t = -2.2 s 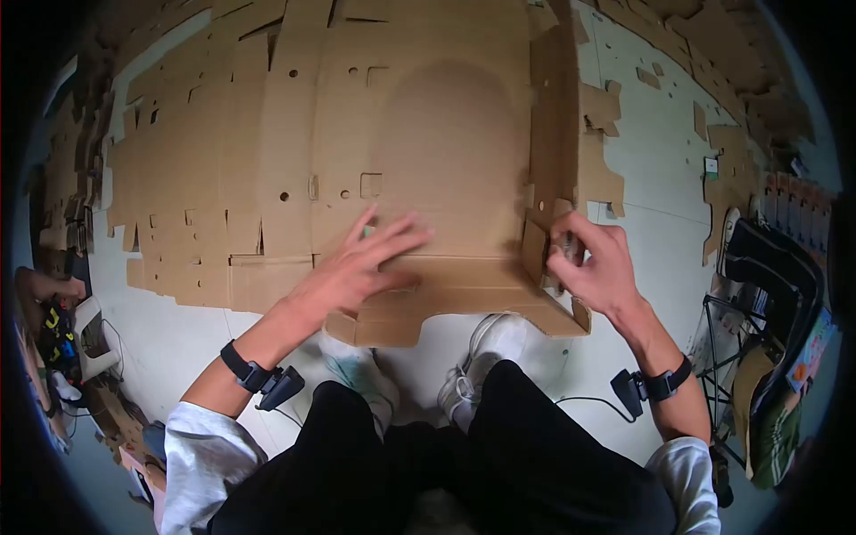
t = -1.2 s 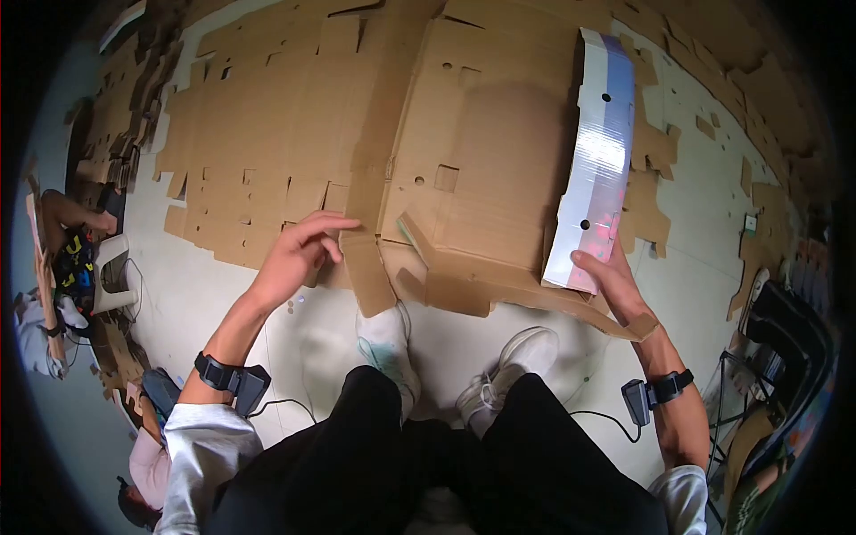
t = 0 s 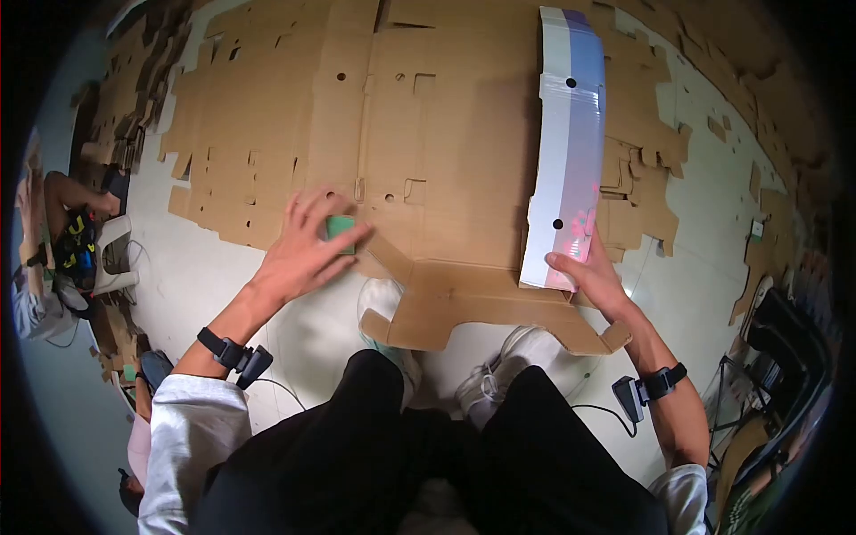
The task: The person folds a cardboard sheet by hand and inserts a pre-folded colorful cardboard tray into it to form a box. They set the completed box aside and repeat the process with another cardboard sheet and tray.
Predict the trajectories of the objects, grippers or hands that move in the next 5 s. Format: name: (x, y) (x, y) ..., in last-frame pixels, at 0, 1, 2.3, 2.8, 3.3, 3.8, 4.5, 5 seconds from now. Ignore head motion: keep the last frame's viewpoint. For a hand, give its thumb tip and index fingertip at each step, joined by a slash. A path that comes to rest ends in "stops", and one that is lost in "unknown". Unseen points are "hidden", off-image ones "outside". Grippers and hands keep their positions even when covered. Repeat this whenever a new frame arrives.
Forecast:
colorful printed cardboard box: (468, 154) (467, 161) (510, 148) (510, 151) (511, 154) (511, 153) (517, 157) (533, 198)
left hand: (349, 261)/(361, 228) (361, 267)/(371, 247) (407, 256)/(401, 197) (408, 215)/(397, 178) (412, 192)/(400, 185) (418, 193)/(412, 171) (413, 191)/(437, 196) (413, 253)/(438, 243)
right hand: (548, 256)/(570, 212) (546, 257)/(566, 215) (546, 264)/(555, 229) (601, 243)/(594, 231) (593, 231)/(592, 215) (579, 223)/(584, 216) (520, 252)/(533, 230) (502, 313)/(532, 304)

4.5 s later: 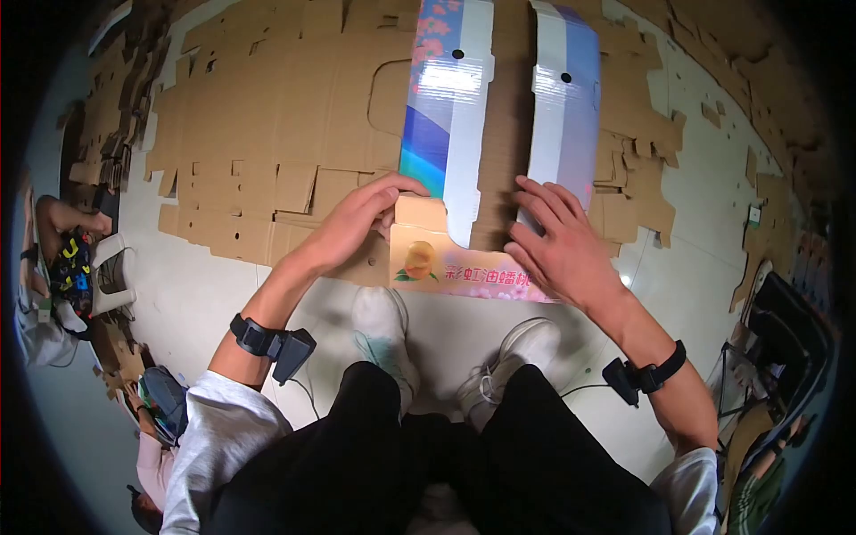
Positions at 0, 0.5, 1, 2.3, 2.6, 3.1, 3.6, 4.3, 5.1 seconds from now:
colorful printed cardboard box: (502, 154) (520, 195) (513, 204) (525, 228) (522, 230) (525, 267) (519, 264) (594, 264) (506, 209)
left hand: (397, 195)/(422, 199) (401, 257)/(425, 247) (405, 263)/(426, 256) (437, 304)/(413, 280) (443, 260)/(425, 237) (519, 156)/(509, 135) (416, 115)/(392, 98) (631, 114)/(600, 66) (414, 19)/(427, 31)
right hand: (510, 251)/(522, 228) (494, 313)/(525, 303) (487, 315)/(515, 305) (530, 267)/(539, 252) (565, 150)/(586, 108) (576, 159)/(592, 155) (635, 139)/(624, 140) (730, 167)/(701, 143) (663, 96)/(635, 94)

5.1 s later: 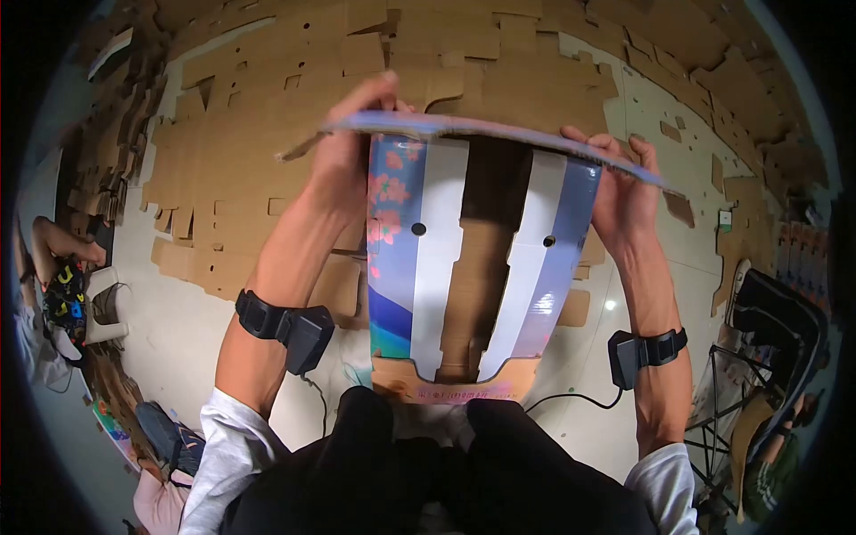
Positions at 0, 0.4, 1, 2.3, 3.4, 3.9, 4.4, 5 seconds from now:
colorful printed cardboard box: (475, 254) (476, 259) (469, 260) (461, 247) (457, 251) (463, 254) stops
left hand: (389, 87)/(401, 96) (412, 130)/(428, 118) (409, 129)/(420, 130) (393, 225)/(381, 186) (398, 213)/(396, 192) (398, 212)/(394, 190) (390, 216)/(371, 226) (398, 201)/(392, 201)
right hand: (616, 134)/(590, 136) (565, 144)/(556, 145) (556, 142)/(545, 146) (528, 146)/(531, 141) (535, 148)/(540, 147) stops

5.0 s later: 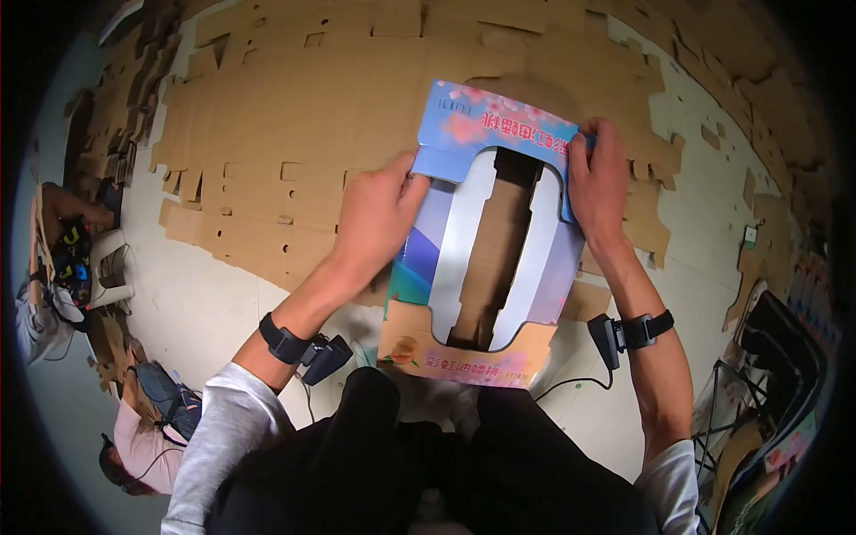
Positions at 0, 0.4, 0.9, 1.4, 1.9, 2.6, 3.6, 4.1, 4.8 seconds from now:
colorful printed cardboard box: (490, 238) (501, 237) (480, 239) (464, 254) (462, 250) (472, 257) (481, 249) (491, 250) (520, 251)
left hand: (422, 175)/(415, 174) (427, 173)/(422, 185) (415, 162)/(418, 138) (427, 169)/(432, 128) (431, 168)/(439, 136) (440, 171)/(445, 140) (445, 182)/(452, 149) (472, 192)/(471, 147) (490, 242)/(505, 219)
right hand: (580, 138)/(586, 134) (578, 139)/(585, 135) (542, 143)/(549, 118) (456, 181)/(433, 164) (459, 175)/(441, 164) (444, 189)/(435, 144) (479, 228)/(474, 171) (539, 255)/(550, 210) (508, 288)/(520, 273)

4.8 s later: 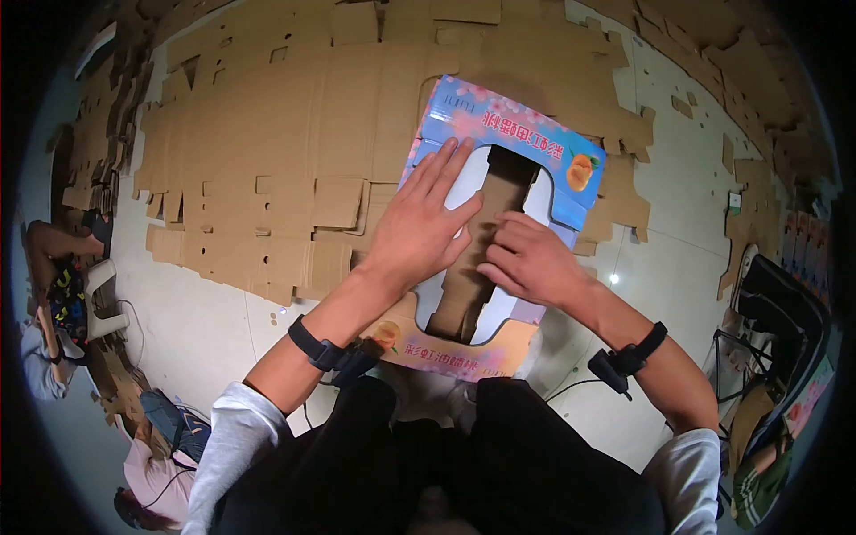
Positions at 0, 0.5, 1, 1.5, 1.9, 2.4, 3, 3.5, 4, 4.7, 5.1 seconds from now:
colorful printed cardboard box: (488, 230) (478, 230) (507, 238) (688, 284) (685, 298) (743, 317) stops
colorful printed cardboard box: (284, 120) (284, 120) (284, 120) (277, 120) (332, 131) (408, 216) (399, 187) (498, 20) (473, 71) (469, 149) (457, 146)
left hand: (462, 227)/(473, 203) (460, 223)/(468, 209) (391, 216)/(397, 202) (340, 215)/(334, 174) (364, 222)/(389, 205) (481, 351)/(497, 347) (229, 269)/(202, 268) (261, 32)/outside (346, 161)/(354, 136) (353, 222)/(370, 205) (331, 276)/(336, 274)
right hand: (485, 272)/(496, 256) (507, 225)/(523, 208) (549, 203)/(568, 217) (694, 294)/(685, 308) (691, 293)/(692, 308) (609, 148)/(583, 155) (613, 166)/(619, 146) (663, 125)/(641, 125) (585, 177)/(565, 185) (543, 277)/(535, 277) (544, 235)/(536, 266)

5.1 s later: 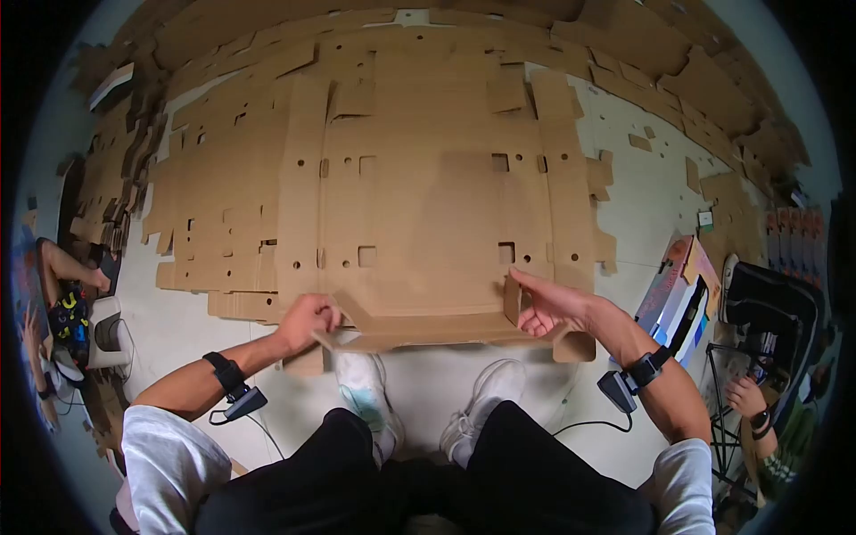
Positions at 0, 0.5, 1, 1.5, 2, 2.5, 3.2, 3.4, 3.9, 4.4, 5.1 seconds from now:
colorful printed cardboard box: (435, 207) (421, 207) (423, 211) (406, 208) (398, 213) (405, 223) (444, 215) (477, 218) (469, 228) (464, 230) (458, 225)
left hand: (330, 322)/(335, 321) (364, 324)/(363, 267) (353, 306)/(377, 279) (359, 299)/(381, 277) (321, 311)/(313, 266) (282, 264)/(292, 264) (374, 290)/(389, 257) (417, 321)/(449, 300) (404, 325)/(446, 320) (394, 341)/(412, 300) (386, 295)/(379, 273)
right hand: (511, 275)/(508, 304) (565, 303)/(535, 276) (563, 281)/(560, 251) (490, 292)/(494, 285) (471, 294)/(462, 284) (474, 287)/(466, 279) (502, 269)/(538, 228) (509, 276)/(531, 251) (504, 294)/(521, 262) (522, 292)/(526, 272) (536, 290)/(535, 271)

